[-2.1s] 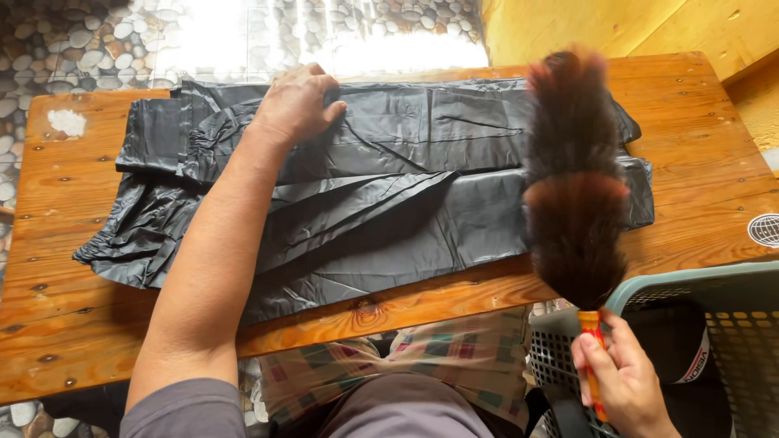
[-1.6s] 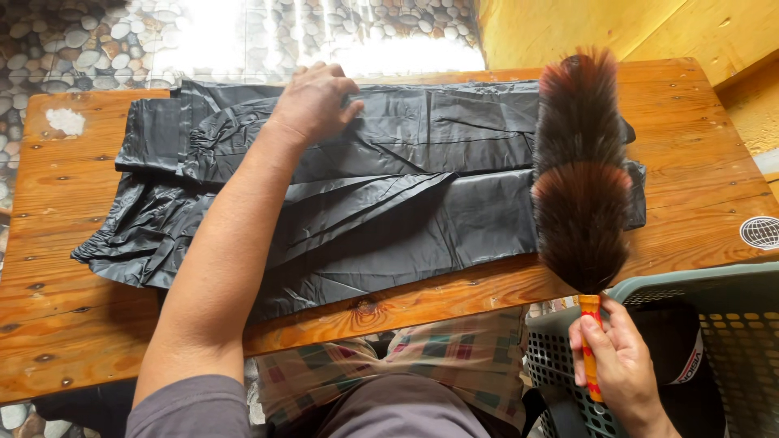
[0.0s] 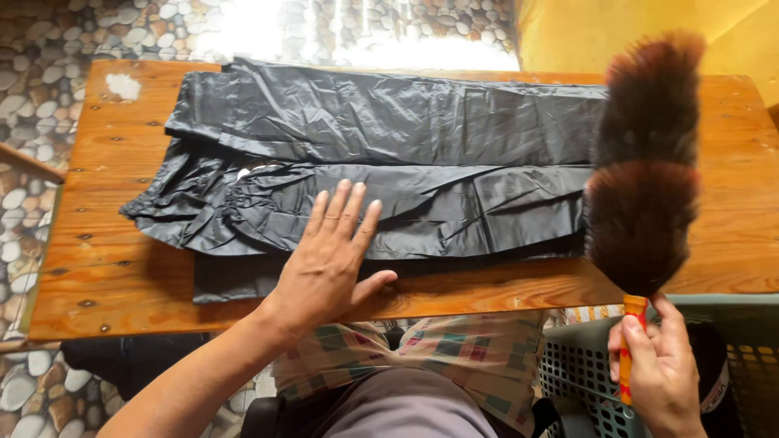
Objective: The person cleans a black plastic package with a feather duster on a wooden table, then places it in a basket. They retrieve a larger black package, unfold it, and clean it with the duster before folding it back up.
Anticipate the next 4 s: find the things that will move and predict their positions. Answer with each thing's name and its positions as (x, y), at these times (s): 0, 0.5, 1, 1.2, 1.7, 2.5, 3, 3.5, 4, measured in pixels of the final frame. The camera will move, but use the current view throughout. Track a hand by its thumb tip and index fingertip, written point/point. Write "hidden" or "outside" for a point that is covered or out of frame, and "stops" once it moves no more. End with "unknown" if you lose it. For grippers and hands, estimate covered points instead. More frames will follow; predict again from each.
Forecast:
feather duster with orange handle: (643, 201) (515, 193) (335, 276) (540, 213) (516, 191) (401, 227) (617, 213) (653, 210) (736, 207)
left hand: (395, 276)/(380, 211) (358, 282)/(324, 231) (346, 290)/(321, 243) (351, 283)/(323, 239) (347, 284)/(322, 238) (286, 98)/(280, 99) (397, 102)/(387, 82) (397, 74)/(391, 75) (418, 168)/(420, 174)
right hand: (628, 321)/(637, 292) (490, 320)/(493, 273) (455, 366)/(445, 308) (562, 311)/(564, 280) (496, 322)/(501, 276) (462, 346)/(454, 297) (611, 318)/(610, 296) (633, 317)/(632, 299) (684, 315)/(680, 301)

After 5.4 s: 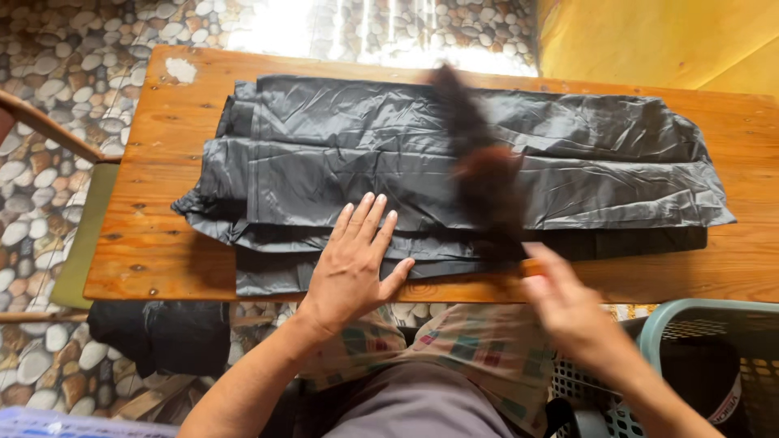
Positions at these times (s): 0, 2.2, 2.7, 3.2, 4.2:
feather duster with orange handle: (487, 183) (777, 125) stops
black plastic rain suit: (450, 183) (414, 192) (438, 189) (441, 184) (471, 183)
right hand: (537, 287)/(535, 251) (712, 133)/(724, 121) (655, 137)/(687, 105) (555, 129)/(560, 101) (649, 216)/(630, 189)

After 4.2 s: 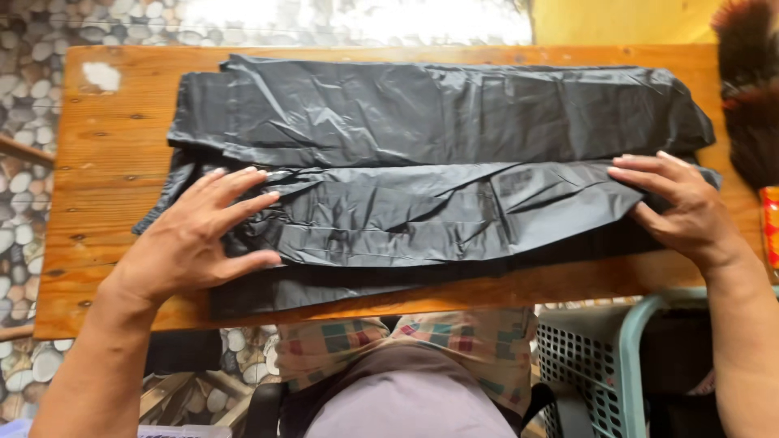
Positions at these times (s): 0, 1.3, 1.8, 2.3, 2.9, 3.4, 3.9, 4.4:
feather duster with orange handle: (755, 122) (761, 117) (751, 122) (444, 170) (744, 211) (593, 173) (384, 209) (705, 183)
left hand: (271, 263)/(276, 197) (301, 165)/(294, 121) (289, 156)/(272, 112) (288, 163)/(273, 122) (287, 161)/(270, 113) (273, 168)/(237, 113) (218, 146)/(183, 110) (305, 257)/(317, 207)
right hand: (633, 200)/(612, 172) (749, 165)/outside (702, 187)/(706, 204) (490, 280)/(489, 231) (642, 269)/(652, 289) (573, 280)/(579, 277) (426, 323)/(408, 270) (666, 287)/(677, 298)

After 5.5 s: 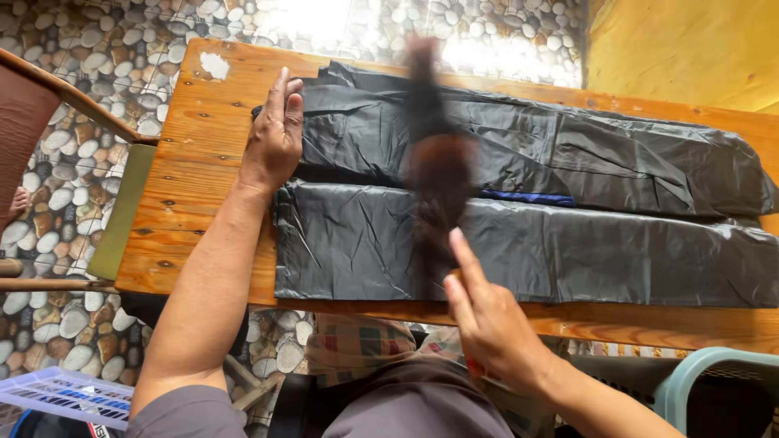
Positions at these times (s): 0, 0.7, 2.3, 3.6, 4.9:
feather duster with orange handle: (438, 176) (577, 212) outside stops
black plastic rain suit: (511, 197) (511, 197) (511, 197) (520, 167) (514, 160)
left hand: (298, 100)/(288, 70) (317, 118)/(307, 91) (266, 232)/(300, 203) (283, 191)/(294, 185) (425, 132)/(399, 91)
right hand: (447, 290)/(449, 235) (589, 327)/(597, 279) outside (747, 204)/(740, 210) (588, 162)/(605, 123)

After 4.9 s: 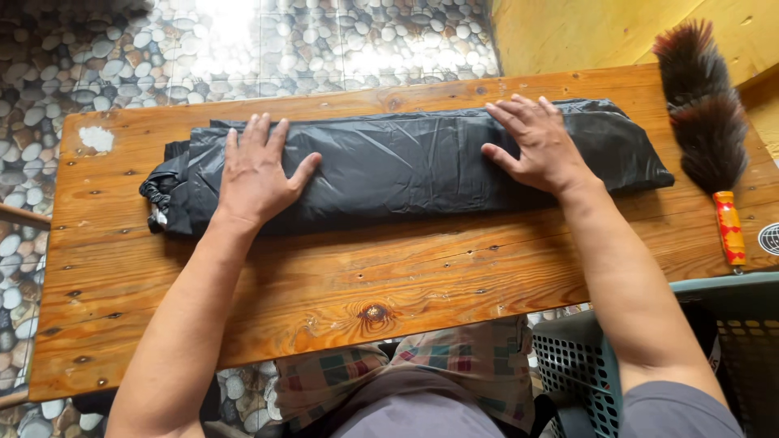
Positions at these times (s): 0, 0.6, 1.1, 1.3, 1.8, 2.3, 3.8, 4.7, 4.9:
feather duster with orange handle: (708, 131) (708, 131) (708, 131) (708, 131) (708, 131) (708, 131) (344, 196) (686, 120) (686, 120)
left hand: (319, 158)/(285, 124) (271, 159)/(249, 137) (431, 163)/(410, 118) (381, 156)/(354, 121) (251, 153)/(221, 126) (256, 155)/(223, 128) (217, 136)/(200, 121) (286, 146)/(256, 116) (279, 154)/(255, 125)
right hand: (483, 147)/(487, 108) (521, 117)/(544, 110) (518, 115)/(537, 105) (529, 109)/(541, 102) (674, 83)/(645, 84) (697, 196)/(711, 185) (423, 270)/(406, 229) (562, 126)/(570, 87) (555, 124)/(564, 110)

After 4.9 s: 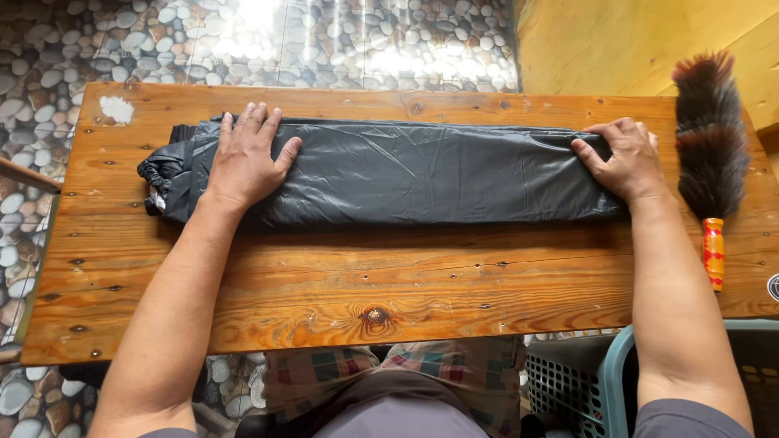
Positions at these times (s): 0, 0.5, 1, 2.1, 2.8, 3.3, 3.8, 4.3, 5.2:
feather duster with orange handle: (711, 158) (711, 158) (711, 158) (711, 158) (711, 158) (711, 158) (716, 157) (666, 170) (321, 233)
left hand: (297, 143)/(277, 111) (286, 147)/(267, 115) (258, 140)/(244, 113) (422, 160)/(406, 120) (364, 155)/(340, 120) (246, 143)/(221, 110) (233, 135)/(212, 111) (179, 131)/(162, 129) (203, 142)/(184, 136)
right hand: (575, 147)/(586, 134) (590, 141)/(599, 140) (600, 142)/(605, 143) (657, 116)/(658, 105) (530, 171)/(543, 138) (557, 158)/(568, 130) (727, 192)/(739, 220) (648, 211)/(667, 225) (350, 337)/(345, 281)

